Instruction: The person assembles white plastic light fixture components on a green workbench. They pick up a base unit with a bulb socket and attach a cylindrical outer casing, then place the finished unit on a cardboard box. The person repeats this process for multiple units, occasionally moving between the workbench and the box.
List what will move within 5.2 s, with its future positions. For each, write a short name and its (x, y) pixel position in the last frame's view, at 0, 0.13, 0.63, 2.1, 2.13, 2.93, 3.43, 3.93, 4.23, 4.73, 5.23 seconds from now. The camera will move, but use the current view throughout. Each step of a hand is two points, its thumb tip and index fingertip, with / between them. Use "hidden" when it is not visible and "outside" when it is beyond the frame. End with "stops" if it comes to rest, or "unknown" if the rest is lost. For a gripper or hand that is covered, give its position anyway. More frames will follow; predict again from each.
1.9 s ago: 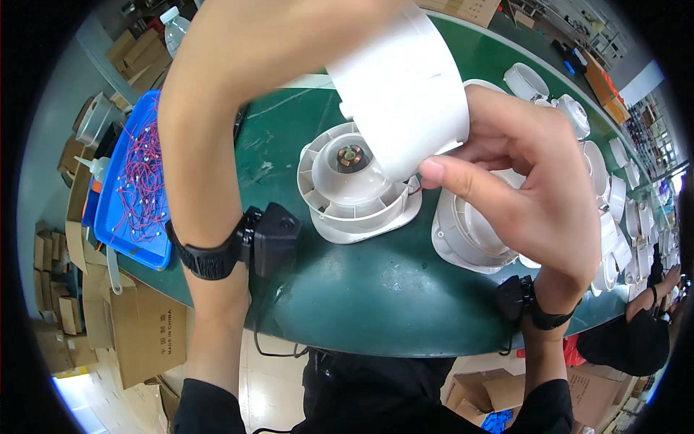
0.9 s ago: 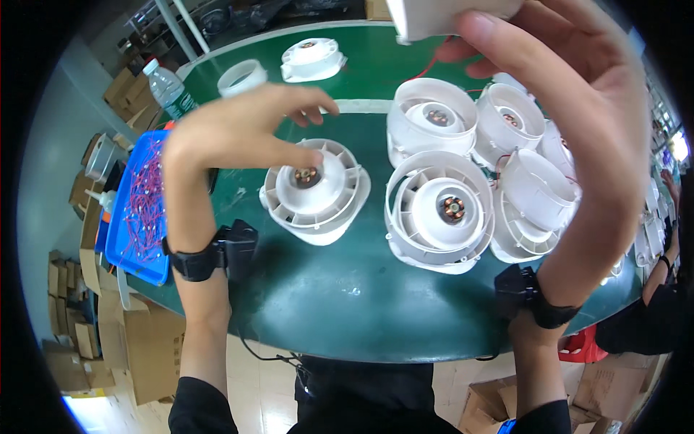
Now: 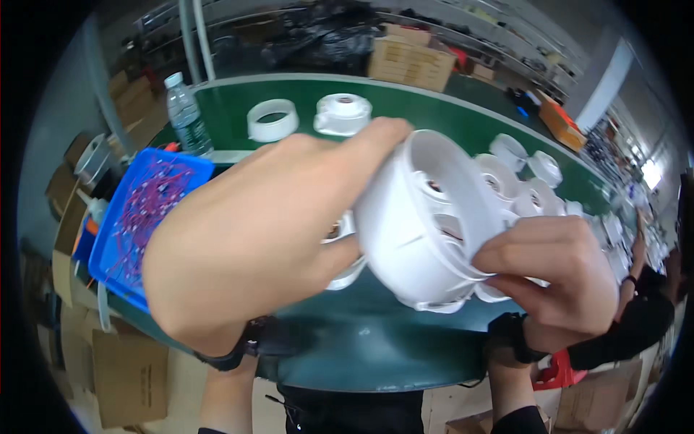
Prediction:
white cylindrical casing ring: (428, 217) (409, 237) (494, 232) (487, 221) (486, 221) (450, 244) (461, 268) (533, 275) (517, 266) (499, 261) (245, 125)
left hand: (332, 236)/(377, 137) (361, 232)/(393, 156) (266, 176)/(244, 187) (279, 190)/(252, 193) (281, 189)/(254, 192) (449, 249)/(441, 185) (407, 270)/(402, 224) (398, 271)/(400, 225) (401, 262)/(412, 217) (382, 252)/(386, 229) (248, 144)/(234, 121)
right hand: (491, 290)/(484, 268) (507, 292)/(501, 274) (544, 299)/(547, 276) (548, 291)/(541, 264) (547, 290)/(540, 267) (529, 265)/(528, 238) (506, 284)/(508, 256) (502, 267)/(496, 247) (499, 258)/(497, 237) (502, 266)/(488, 236) (501, 261)/(476, 215)

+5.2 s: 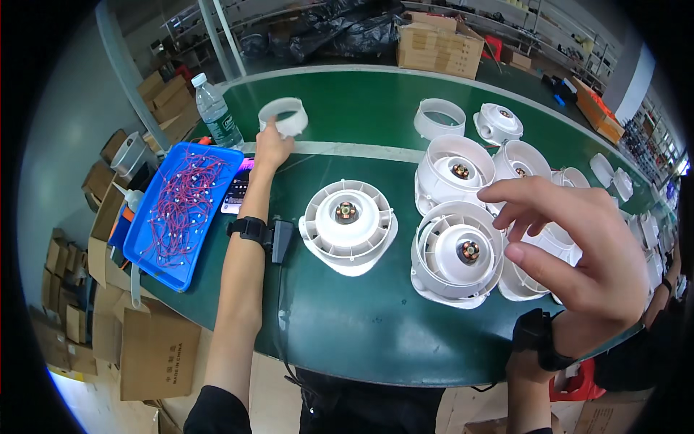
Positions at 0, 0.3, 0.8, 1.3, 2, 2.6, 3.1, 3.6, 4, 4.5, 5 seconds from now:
white finned base with motor: (348, 226) (348, 226) (349, 218) (358, 126) (354, 114) stops
left hand: (289, 136)/(275, 115) (342, 166)/(345, 156) (343, 180)/(343, 170) (333, 127)/(334, 107) (404, 149)/(417, 140) (231, 184)/(241, 169) (223, 190)/(234, 174) (223, 191)/(234, 175) (224, 192)/(234, 173) (225, 190)/(229, 173) (223, 187)/(223, 174)
right hand: (524, 251)/(495, 196) (520, 242)/(489, 193) (521, 240)/(482, 195) (506, 230)/(469, 196) (514, 218)/(483, 174) (548, 245)/(526, 178) (535, 237)/(517, 174) (520, 252)/(500, 188) (512, 250)/(494, 186) stops

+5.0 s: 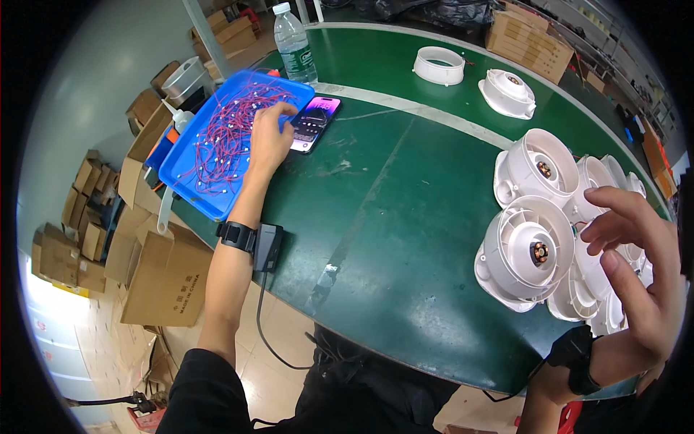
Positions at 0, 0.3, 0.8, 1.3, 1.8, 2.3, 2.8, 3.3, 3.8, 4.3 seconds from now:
white cylindrical casing ring: (529, 247) (529, 247) (529, 247) (529, 247) (552, 245) (568, 169) (647, 182) (573, 127) (600, 85) (598, 91)
white finned base with motor: (526, 260) (526, 260) (526, 260) (526, 260) (550, 294) (555, 254) (505, 256) (472, 265) stops
black smartphone: (313, 124) (316, 117) (321, 109) hidden hidden hidden (316, 126) stops
left hand: (288, 122)/(292, 109) (321, 126)/(311, 100) (330, 115)/(316, 97) (379, 138)/(380, 107) (582, 225)/(575, 209) (584, 82)/(574, 74) (469, 293)/(505, 268) (658, 146)/(567, 2) unknown
right hand: (605, 272)/(598, 199) (603, 266)/(593, 194) (612, 273)/(606, 203) (624, 268)/(630, 221) (620, 255)/(630, 216) (637, 205)/(649, 153) (646, 231)/(667, 186) (626, 198)/(639, 136) unknown

